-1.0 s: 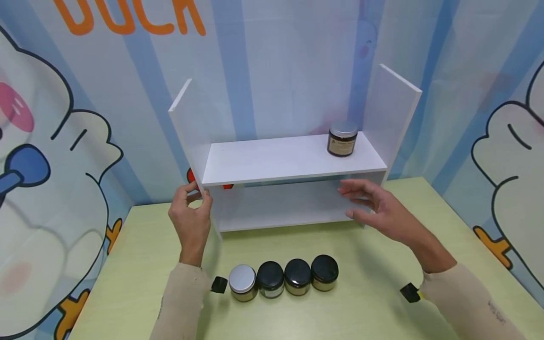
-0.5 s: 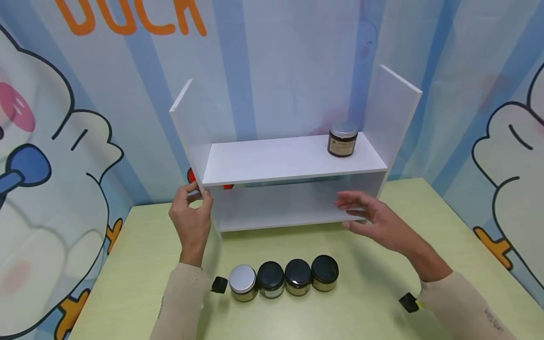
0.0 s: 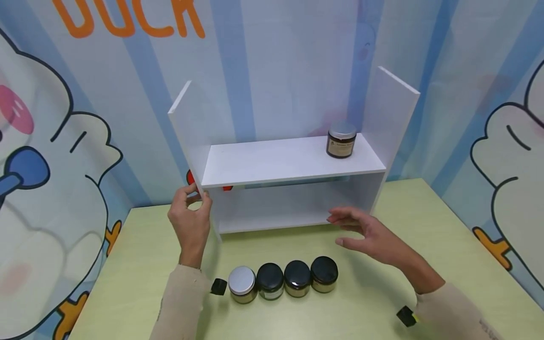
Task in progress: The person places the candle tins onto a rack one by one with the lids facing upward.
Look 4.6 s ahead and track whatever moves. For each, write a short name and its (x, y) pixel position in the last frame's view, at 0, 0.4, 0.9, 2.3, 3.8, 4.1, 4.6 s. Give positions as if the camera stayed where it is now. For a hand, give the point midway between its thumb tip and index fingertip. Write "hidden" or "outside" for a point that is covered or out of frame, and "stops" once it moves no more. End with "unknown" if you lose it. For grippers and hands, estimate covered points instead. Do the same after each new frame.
right hand: (328, 222) (323, 231) (321, 244) (318, 261) stops

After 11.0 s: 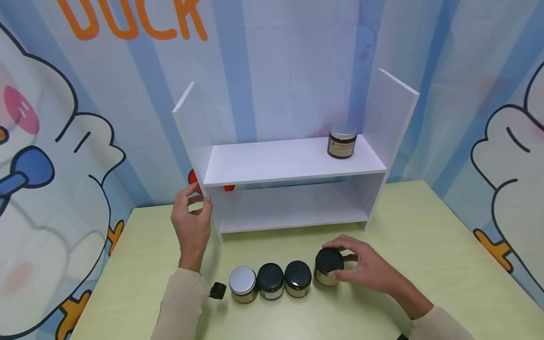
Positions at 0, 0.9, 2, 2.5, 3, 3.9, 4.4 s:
black-lidded candle tin: (329, 266) (333, 255) (336, 240) (335, 234) (332, 228) (331, 212) (333, 200)
right hand: (321, 254) (327, 240) (329, 227) (328, 221) (325, 215) (325, 200) (326, 188)

